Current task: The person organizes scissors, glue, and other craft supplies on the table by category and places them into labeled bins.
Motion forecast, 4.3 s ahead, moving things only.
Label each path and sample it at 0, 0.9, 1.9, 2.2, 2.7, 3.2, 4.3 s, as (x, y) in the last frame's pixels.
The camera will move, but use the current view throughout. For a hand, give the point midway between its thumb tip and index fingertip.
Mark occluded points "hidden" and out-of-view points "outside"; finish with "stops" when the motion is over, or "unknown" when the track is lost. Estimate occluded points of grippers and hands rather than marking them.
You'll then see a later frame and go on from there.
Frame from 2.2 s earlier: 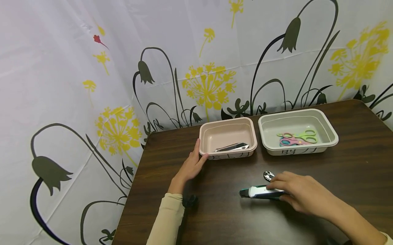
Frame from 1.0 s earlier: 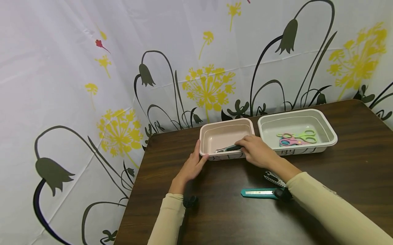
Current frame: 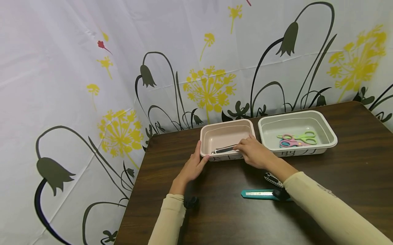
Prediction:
teal utility knife: (263, 194) (263, 194) (261, 198) (261, 205) (258, 202) (250, 171) (229, 148)
right hand: (229, 150) (263, 178) (264, 196) (264, 202) (261, 196) (252, 168) (231, 145)

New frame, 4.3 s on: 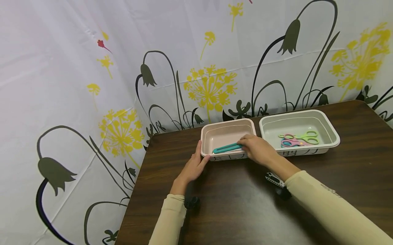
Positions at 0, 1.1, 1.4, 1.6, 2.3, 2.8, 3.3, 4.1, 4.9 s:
silver utility knife with black grip: (276, 180) (276, 180) (276, 180) (276, 180) (276, 180) (280, 182) (278, 184) (263, 178) (239, 148)
right hand: (232, 145) (235, 145) (237, 146) (242, 150) (266, 176) (273, 185) (273, 186) (260, 177) (238, 147)

